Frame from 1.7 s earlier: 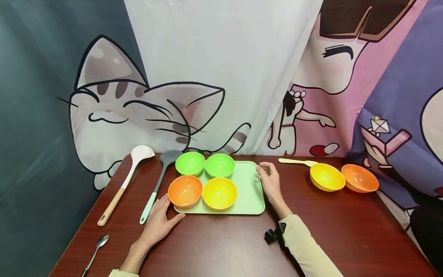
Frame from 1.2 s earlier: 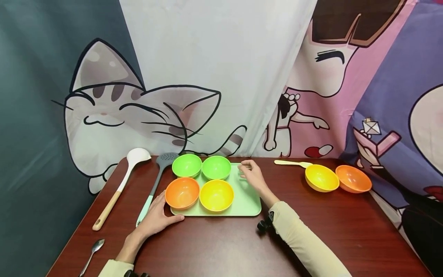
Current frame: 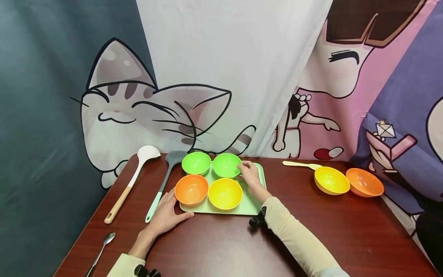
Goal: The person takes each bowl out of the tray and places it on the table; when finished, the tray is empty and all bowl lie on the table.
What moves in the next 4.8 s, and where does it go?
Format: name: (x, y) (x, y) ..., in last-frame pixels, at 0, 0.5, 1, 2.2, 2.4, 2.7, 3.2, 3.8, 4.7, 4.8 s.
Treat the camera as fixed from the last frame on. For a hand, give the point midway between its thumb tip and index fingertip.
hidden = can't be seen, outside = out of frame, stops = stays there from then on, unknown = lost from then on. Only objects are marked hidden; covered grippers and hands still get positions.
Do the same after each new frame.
green bowl: (227, 166) (244, 167) (265, 173) (293, 180) (298, 179) stops
right hand: (238, 165) (257, 164) (277, 173) (310, 186) (313, 187) (314, 186) (314, 185) (314, 184) (314, 191) (313, 192)

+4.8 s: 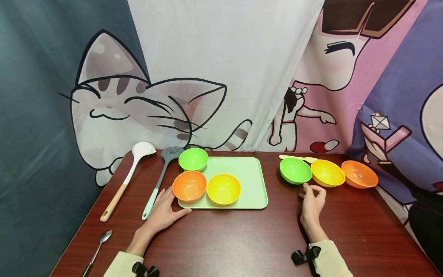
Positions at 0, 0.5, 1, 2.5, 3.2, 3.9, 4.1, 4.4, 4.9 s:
green bowl: (193, 159) (193, 159) (193, 159) (193, 159) (193, 159) (193, 159) (193, 159) (196, 154) (202, 152)
right hand: (309, 185) (297, 186) (277, 181) (212, 150) (203, 153) (203, 158) (205, 155) (205, 147) (208, 142)

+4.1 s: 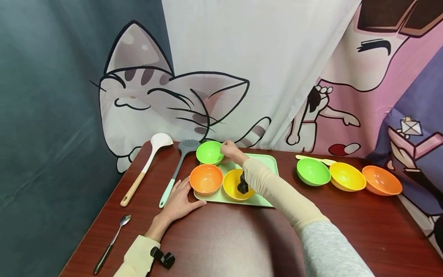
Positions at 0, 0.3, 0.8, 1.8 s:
green bowl: (210, 153) (213, 148) (219, 147) (243, 166)
right hand: (222, 150) (222, 142) (226, 137) (248, 154)

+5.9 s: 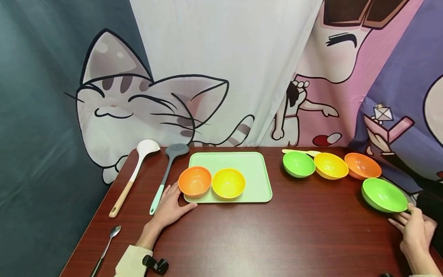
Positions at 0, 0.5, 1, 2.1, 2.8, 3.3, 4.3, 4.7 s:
yellow bowl: (228, 184) (228, 184) (228, 184) (228, 184) (228, 184) (228, 184) (235, 188) (238, 189)
right hand: (413, 205) (416, 217) (376, 201) (273, 180) (243, 177) (240, 177) (246, 178) (250, 179)

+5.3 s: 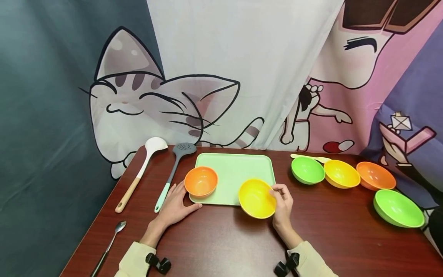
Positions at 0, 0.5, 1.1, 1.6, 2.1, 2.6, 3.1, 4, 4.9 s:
yellow bowl: (258, 199) (283, 203) (327, 205) (344, 203) (354, 203) (360, 203) stops
right hand: (271, 190) (299, 196) (346, 205) (367, 211) (378, 215) (382, 216) (387, 217) (385, 226) (348, 208)

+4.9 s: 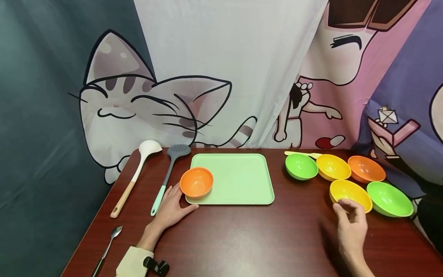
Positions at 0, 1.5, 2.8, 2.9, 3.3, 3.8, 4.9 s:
orange bowl: (197, 183) (196, 182) (241, 185) (245, 185) (264, 187) (276, 188) (299, 198)
right hand: (340, 202) (207, 178) (251, 177) (255, 176) (274, 180) (288, 183) (316, 198)

